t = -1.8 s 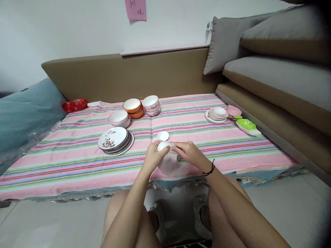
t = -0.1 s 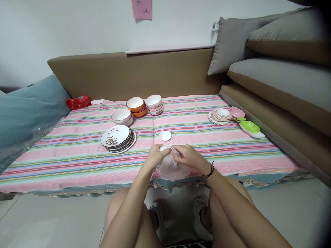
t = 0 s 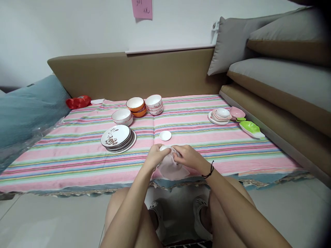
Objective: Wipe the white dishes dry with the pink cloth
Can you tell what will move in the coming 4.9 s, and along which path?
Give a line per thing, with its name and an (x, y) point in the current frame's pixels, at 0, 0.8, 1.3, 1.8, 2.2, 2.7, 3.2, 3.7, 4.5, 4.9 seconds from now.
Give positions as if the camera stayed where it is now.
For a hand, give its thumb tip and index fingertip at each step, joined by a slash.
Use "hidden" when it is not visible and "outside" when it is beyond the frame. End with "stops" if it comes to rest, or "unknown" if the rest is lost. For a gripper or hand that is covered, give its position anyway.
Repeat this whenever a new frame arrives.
small white dish: (165, 149) (166, 144) (168, 142) (168, 142) (167, 142) (164, 138) (167, 141) (169, 144) hidden hidden
pink cloth: (171, 166) (173, 160) (175, 158) (175, 159) (174, 159) (173, 154) (175, 152) (178, 154) (178, 159) (179, 159)
left hand: (172, 149)/(167, 152) (172, 144)/(170, 143) (175, 143)/(171, 141) (174, 142)/(170, 141) (174, 143)/(169, 141) (165, 138)/(166, 139) (165, 137)/(169, 138) (175, 145)/(172, 140) (171, 146)/(168, 146) (171, 148)/(169, 146)
right hand: (175, 154)/(176, 157) (174, 146)/(173, 148) (176, 144)/(171, 139) (175, 145)/(171, 140) (175, 143)/(171, 139) (181, 136)/(178, 137) (178, 141)/(178, 145) (179, 140)/(177, 145) (176, 142)/(177, 148) (176, 143)/(178, 150)

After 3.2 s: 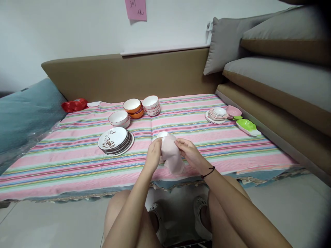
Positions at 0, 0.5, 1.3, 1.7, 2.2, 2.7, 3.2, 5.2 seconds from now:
pink cloth: (172, 153) (175, 156) (176, 160) (176, 160) (177, 159) (178, 159) (180, 162) (184, 164)
left hand: (162, 139)/(166, 140) (172, 146)/(169, 142) (168, 147)/(165, 147) (168, 149)/(167, 147) (169, 148)/(166, 145) (171, 147)/(167, 145) (171, 150)/(167, 150) (176, 149)/(178, 150)

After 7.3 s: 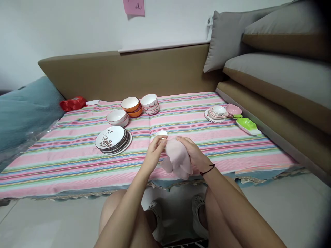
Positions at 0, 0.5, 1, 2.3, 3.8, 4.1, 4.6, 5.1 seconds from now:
small white dish: hidden (166, 141) (165, 137) (162, 138) (161, 139) (155, 142) (162, 153) (159, 146)
pink cloth: (177, 156) (175, 154) (176, 147) (173, 142) (169, 144) (166, 157) (171, 165) (172, 167)
left hand: (167, 140)/(169, 140) (169, 146)/(168, 143) (162, 140)/(162, 140) (160, 138)/(166, 140) (164, 143)/(165, 134) (160, 143)/(160, 138) (165, 157)/(170, 154) (164, 154)/(167, 149)
right hand: (176, 137)/(175, 140) (173, 140)/(174, 137) (180, 134)/(175, 133) (172, 148)/(166, 150) (168, 148)/(162, 145) (162, 157)/(156, 151) (171, 146)/(169, 149) (174, 143)/(167, 138)

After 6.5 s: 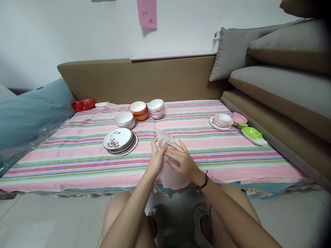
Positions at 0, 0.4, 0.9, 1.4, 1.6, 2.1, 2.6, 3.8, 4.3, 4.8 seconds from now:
small white dish: (160, 146) (156, 144) hidden hidden hidden hidden (161, 148) (165, 143) (166, 143) (177, 144)
pink cloth: (170, 162) (168, 162) (170, 164) (167, 163) (166, 164) (167, 165) (163, 159) (171, 153) (172, 157) (181, 157)
left hand: (164, 145)/(160, 141) (160, 144)/(163, 142) (165, 144)/(167, 142) (154, 139)/(161, 141) (154, 140)/(161, 141) (160, 143)/(164, 149) (154, 140)/(162, 141) (152, 139)/(162, 132) (156, 139)/(172, 136) (177, 148)/(174, 147)
right hand: (169, 159)/(161, 153) (175, 149)/(173, 144) (177, 153)/(172, 145) (163, 165)/(158, 153) (162, 167)/(156, 156) (174, 149)/(172, 151) (160, 168)/(158, 152) (167, 157)/(163, 145) (174, 152)/(166, 144) (186, 141)/(184, 141)

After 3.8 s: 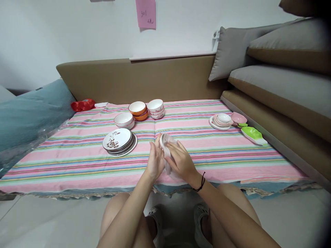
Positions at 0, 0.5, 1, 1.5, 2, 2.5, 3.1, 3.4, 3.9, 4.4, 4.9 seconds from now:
small white dish: (164, 143) (165, 144) (176, 144) (175, 147) (175, 149) (168, 146) (167, 144) (167, 143) (166, 142) hidden hidden
pink cloth: (171, 153) (172, 158) (181, 157) (181, 158) (182, 160) (175, 156) (176, 165) (181, 166) (171, 154) (183, 164) (174, 155)
left hand: (151, 139)/(162, 132) (155, 140)/(171, 136) (176, 148)/(173, 147) (178, 151)/(173, 150) (177, 152)/(173, 151) (172, 147)/(174, 143) (175, 148)/(181, 150) (180, 152)/(184, 152) (160, 139)/(174, 140) (181, 155)/(185, 158) (168, 144)/(175, 143)
right hand: (167, 157)/(163, 145) (174, 153)/(166, 145) (185, 142)/(184, 141) (183, 141)/(182, 147) (183, 143)/(180, 142) (176, 148)/(170, 137) (174, 147)/(175, 149) (183, 141)/(183, 149) (171, 150)/(167, 137) (183, 141)/(184, 149) (177, 145)/(174, 134)

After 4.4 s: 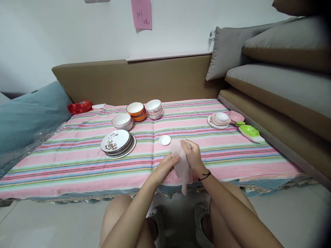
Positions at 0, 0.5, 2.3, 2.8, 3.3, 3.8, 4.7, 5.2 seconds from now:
small white dish: hidden hidden (200, 151) (162, 138) (157, 141) (175, 141) (180, 144) (184, 143)
pink cloth: (182, 164) (172, 155) hidden hidden (204, 143) (200, 160) stops
left hand: (180, 155)/(184, 158) (166, 144)/(173, 143) (205, 161)/(204, 162) (159, 140)/(162, 142) (149, 139)/(153, 139) (177, 149)/(181, 147) (179, 144)/(178, 149) (185, 144)/(185, 146)
right hand: (181, 141)/(183, 149) (175, 146)/(172, 135) unknown

